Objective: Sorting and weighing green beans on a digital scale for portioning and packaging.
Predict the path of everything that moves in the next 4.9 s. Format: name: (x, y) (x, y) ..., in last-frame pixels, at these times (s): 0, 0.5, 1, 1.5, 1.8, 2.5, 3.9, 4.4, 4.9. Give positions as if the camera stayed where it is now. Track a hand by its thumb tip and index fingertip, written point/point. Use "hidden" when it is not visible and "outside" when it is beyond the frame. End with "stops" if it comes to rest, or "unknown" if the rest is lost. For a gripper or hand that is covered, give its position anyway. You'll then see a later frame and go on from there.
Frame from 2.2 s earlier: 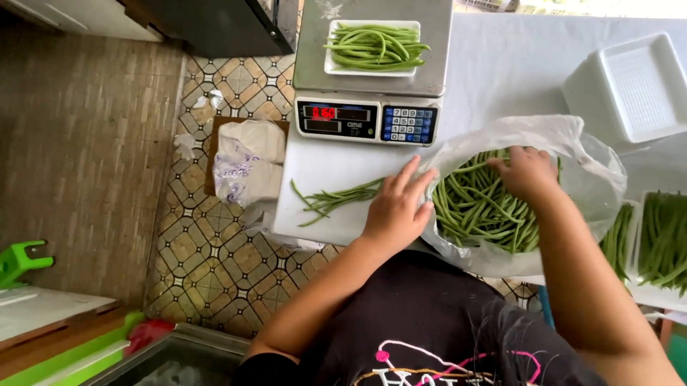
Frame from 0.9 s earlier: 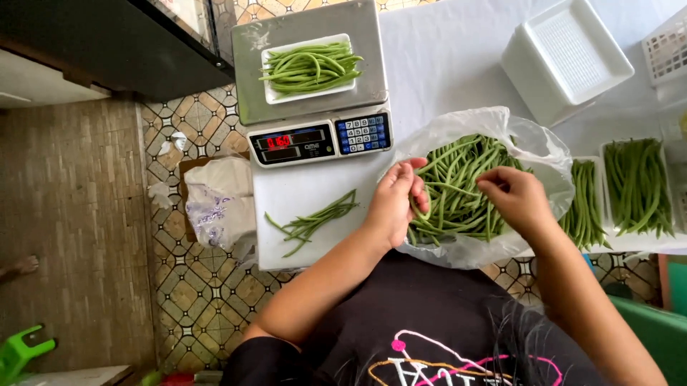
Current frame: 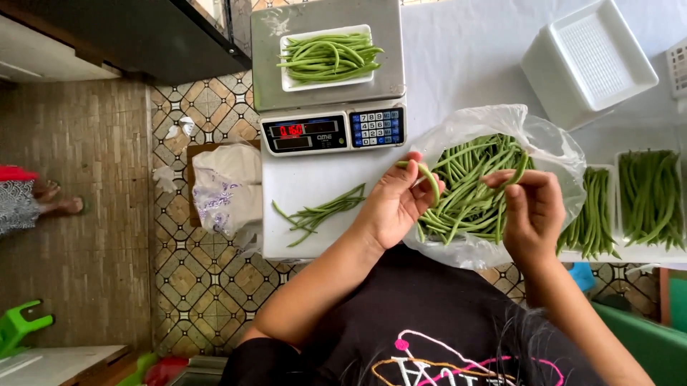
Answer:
handful of green beans: (425, 175) (438, 206) (432, 179) (409, 192) (408, 200) (434, 185) (406, 180) (418, 190) (377, 201)
left hand: (414, 166)/(419, 159) (435, 195)/(435, 192) (427, 175)/(436, 163) (414, 174)/(425, 176) (408, 177)/(422, 176) (444, 193)/(448, 183) (397, 155)/(407, 151) (407, 168)/(418, 156) (361, 181)/(372, 176)
right hand: (514, 186)/(514, 183) (440, 197)/(437, 190) (453, 193)/(457, 174) (507, 171)/(500, 164) (487, 183)/(469, 184) (508, 182)/(519, 172) unknown

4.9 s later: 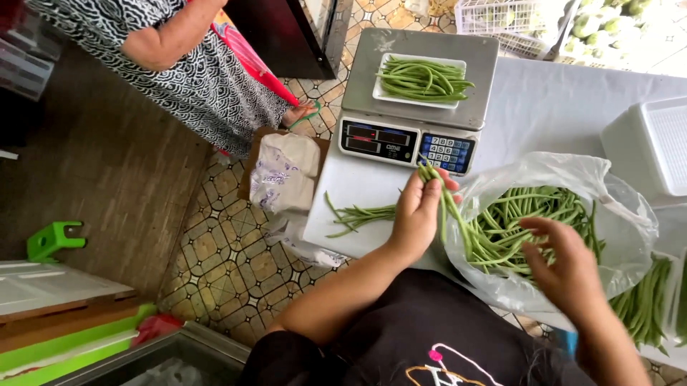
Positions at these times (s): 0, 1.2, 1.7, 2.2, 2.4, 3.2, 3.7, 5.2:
handful of green beans: (447, 204) (437, 221) (478, 228) (477, 232) (485, 242) (466, 232) (461, 223) (413, 126)
left hand: (438, 182)/(449, 180) (431, 199)/(443, 198) (486, 221)/(497, 221) (490, 213)/(501, 215) (494, 214)/(505, 215) (466, 203)/(476, 198) (450, 192)/(459, 183) (405, 116)/(407, 113)
right hand: (524, 250)/(522, 228) (555, 217)/(561, 250) (567, 238)/(561, 250) (589, 292)/(577, 307) (566, 295)/(560, 311) (503, 247)/(486, 250) (487, 248)/(473, 254) (429, 148)/(438, 139)

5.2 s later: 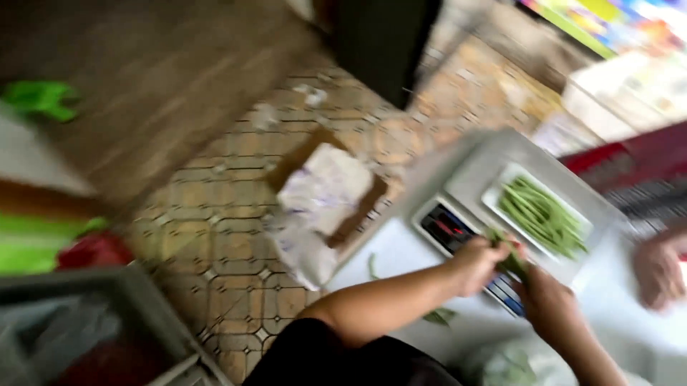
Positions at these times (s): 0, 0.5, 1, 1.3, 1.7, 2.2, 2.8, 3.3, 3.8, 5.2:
handful of green beans: (510, 255) (545, 202) hidden hidden hidden hidden hidden hidden hidden hidden
left hand: (510, 244)/(515, 243) (531, 197)/(539, 186) (545, 214)/(572, 200) (542, 211)/(556, 187) (540, 223)/(548, 182) (548, 179)/(557, 176) (544, 173)/(536, 178) (537, 172)/(533, 174) (524, 210)/(558, 180) (548, 207)/(537, 199)
right hand: (513, 286)/(525, 281) (554, 222)/(562, 228) (551, 217)/(564, 213) (542, 222)/(564, 204) (538, 225)/(562, 194) (541, 217)/(556, 193) (530, 220)/(548, 196) (536, 214)/(560, 197) (540, 210)/(557, 195) (651, 199)/(650, 191)

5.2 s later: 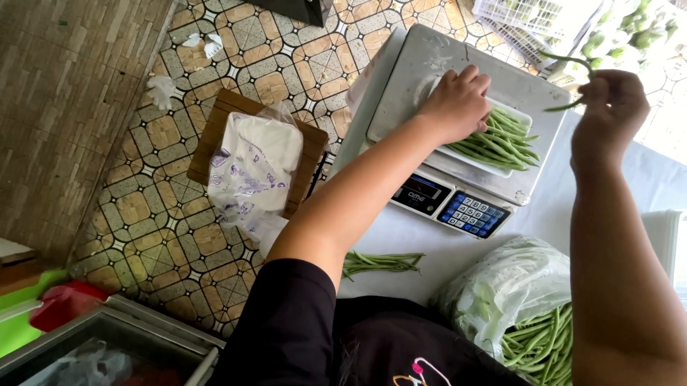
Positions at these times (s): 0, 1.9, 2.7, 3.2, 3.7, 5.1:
left hand: (482, 127)/(469, 121) (353, 217)/(359, 211) (500, 355)/(508, 353) (488, 350)/(496, 350) outside (550, 355)/(557, 356)
right hand: (594, 85)/(591, 76) (680, 381)/(655, 345) (556, 325)/(554, 324) (582, 363)/(579, 363) (621, 351)/(609, 336) (556, 366)/(551, 356)

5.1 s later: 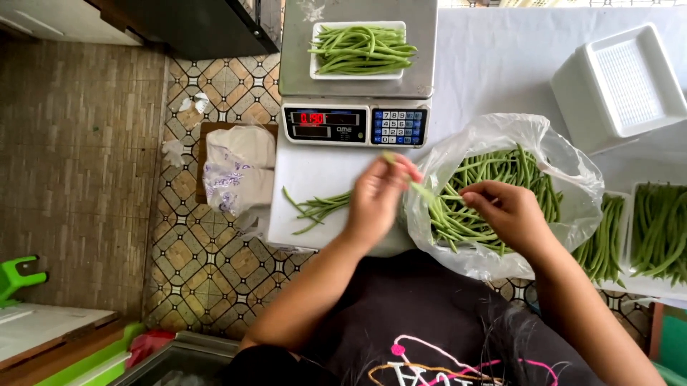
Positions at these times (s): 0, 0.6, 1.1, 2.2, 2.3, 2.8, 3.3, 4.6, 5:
pair of long green beans: (413, 184) (413, 207) (450, 215) (427, 235) (415, 236) (374, 144) (349, 11) (361, 25) hidden
left hand: (400, 164)/(414, 167) (405, 180)/(416, 178) (434, 192)/(449, 178) (405, 235)/(413, 238) (388, 237)/(397, 238) (344, 146)/(346, 141) (318, 14)/(316, 11) (331, 19)/(336, 25) (323, 10)/(330, 9)
right hand: (463, 200)/(463, 197) (534, 242)/(538, 251) (498, 261)/(506, 267) (445, 243)/(434, 219) (439, 250)/(431, 237) (408, 157)/(402, 147) (379, 10)/(380, 3) (382, 23)/(381, 24) (388, 11)/(383, 12)

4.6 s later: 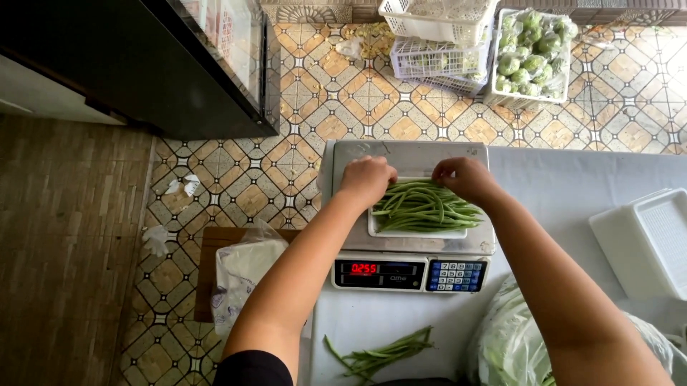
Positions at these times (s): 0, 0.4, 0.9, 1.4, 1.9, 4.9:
small bunch of thin green beans: (380, 355) (380, 355) (380, 355) (380, 355) (380, 355) (370, 328)
left hand: (388, 180)/(391, 184) (383, 176)/(389, 173) (363, 308)/(368, 305) outside outside (365, 347)/(365, 335)
right hand: (437, 180)/(433, 179) (444, 171)/(436, 169) outside outside outside unknown

